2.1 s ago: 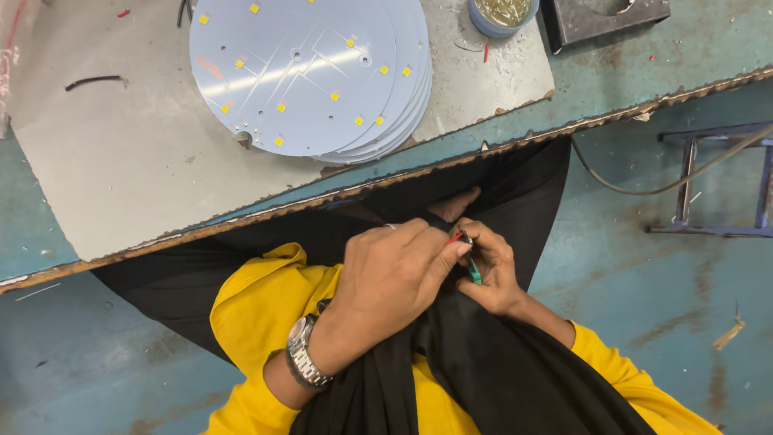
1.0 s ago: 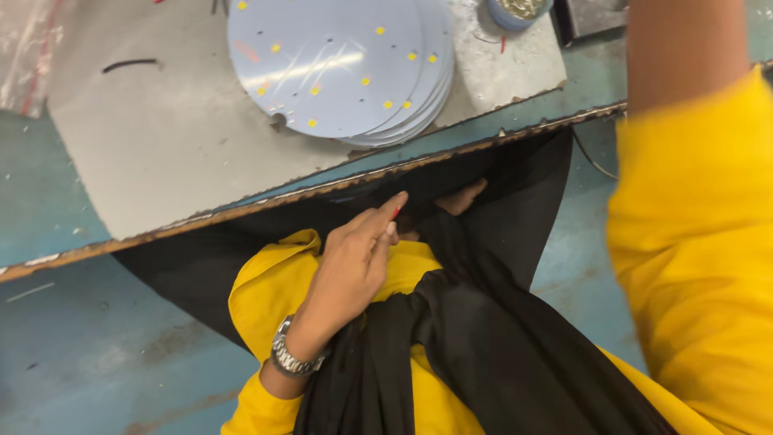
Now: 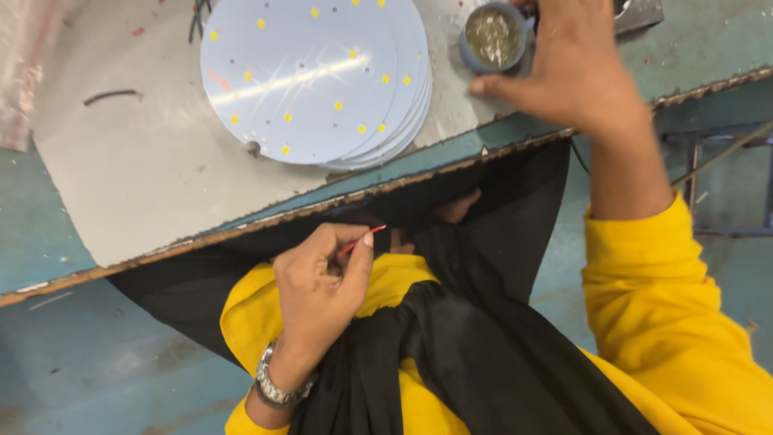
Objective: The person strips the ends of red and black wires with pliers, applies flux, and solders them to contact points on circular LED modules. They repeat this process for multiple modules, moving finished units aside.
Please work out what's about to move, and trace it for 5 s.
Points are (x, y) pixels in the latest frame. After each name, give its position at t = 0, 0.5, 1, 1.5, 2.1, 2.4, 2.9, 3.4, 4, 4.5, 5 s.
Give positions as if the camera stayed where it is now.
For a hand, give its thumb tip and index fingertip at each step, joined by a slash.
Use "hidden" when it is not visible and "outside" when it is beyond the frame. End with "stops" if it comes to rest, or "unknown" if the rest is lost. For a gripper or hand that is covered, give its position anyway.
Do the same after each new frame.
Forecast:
short red wire: (365, 237) (397, 221) (406, 219) (407, 217) (405, 208) (407, 210) (407, 214) (235, 97) (288, 26) (309, 76) (315, 210)
small blue flux cup: (494, 37) (462, 178) (450, 197) (446, 203) (463, 179) (444, 196) (449, 191) (516, 65) stops
stack of round LED modules: (314, 70) (314, 70) (314, 70) (314, 70) (314, 70) (314, 70) (314, 70) (314, 70) (352, 58) (377, 107) (363, 103)
left hand: (364, 238)/(361, 235) (404, 216)/(394, 218) (416, 211)/(401, 221) (417, 210)/(402, 217) (412, 207)/(404, 205) (414, 204)/(403, 208) (416, 206)/(406, 207) (235, 108)/(225, 103) (285, 32)/(267, 19) (316, 71)/(315, 72) (320, 208)/(312, 210)
right hand: (485, 82)/outside (436, 207)/(514, 147) (428, 219)/(507, 177) (426, 224)/(501, 186) (444, 208)/(531, 144) (431, 222)/(506, 167) (435, 220)/(514, 155) (476, 91)/(590, 3) (377, 166)/(365, 89) (393, 210)/(387, 138) (430, 188)/(444, 113)

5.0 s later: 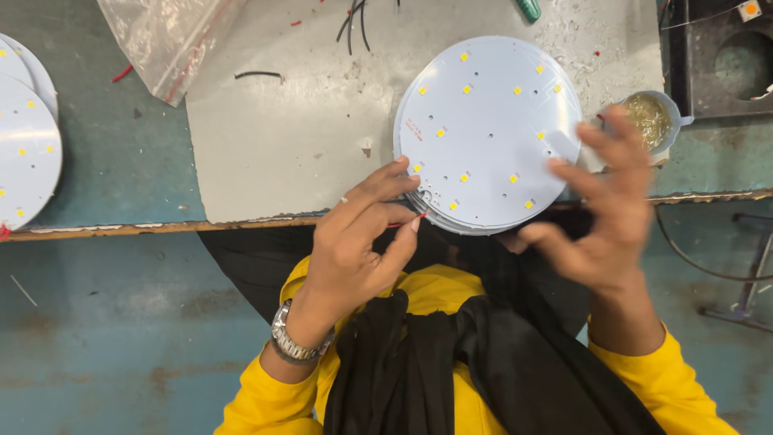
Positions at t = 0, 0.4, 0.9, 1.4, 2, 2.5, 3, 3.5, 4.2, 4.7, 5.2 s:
short red wire: (408, 221) (416, 217) (416, 215) (416, 216) (392, 224) (389, 222) (394, 227) (395, 229) (406, 220) (417, 208) (418, 208)
blue soldering iron: hidden hidden hidden hidden outside outside outside outside outside (672, 200) (620, 195)
left hand: (413, 220)/(406, 220) (423, 214)/(414, 215) (425, 212)/(414, 213) (424, 214)/(413, 215) (409, 222)/(403, 218) (397, 225)/(391, 223) (402, 228)/(396, 226) (404, 228)/(398, 229) (418, 222)/(409, 218) (425, 202)/(412, 207) (427, 200)/(414, 206)
right hand: (519, 225)/(554, 156) (769, 142)/(765, 112) outside outside outside outside outside outside/(768, 183) outside (698, 197)/(685, 183) (589, 188)/(591, 173)

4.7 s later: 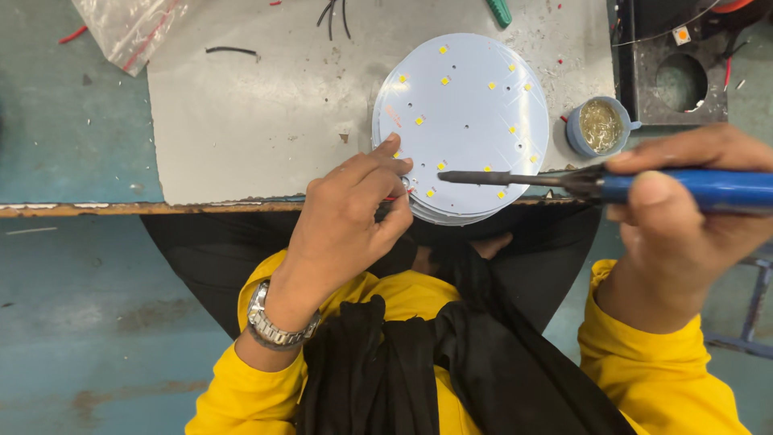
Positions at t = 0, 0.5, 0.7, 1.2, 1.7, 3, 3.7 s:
blue soldering iron: (628, 187) (585, 178) (583, 179) (592, 172) (613, 169) (619, 171) (592, 188)
left hand: (402, 191)/(389, 195) (404, 190)/(391, 194) (402, 193)/(392, 193) (405, 190)/(394, 187) (404, 192)/(398, 190) (415, 188)/(405, 188) (415, 187)/(406, 189)
right hand: (651, 181)/(637, 174) (559, 170)/(558, 162) (556, 173)/(556, 158) (586, 162)/(588, 154) (630, 156)/(643, 149) (628, 156)/(625, 147) (578, 178)/(584, 171)

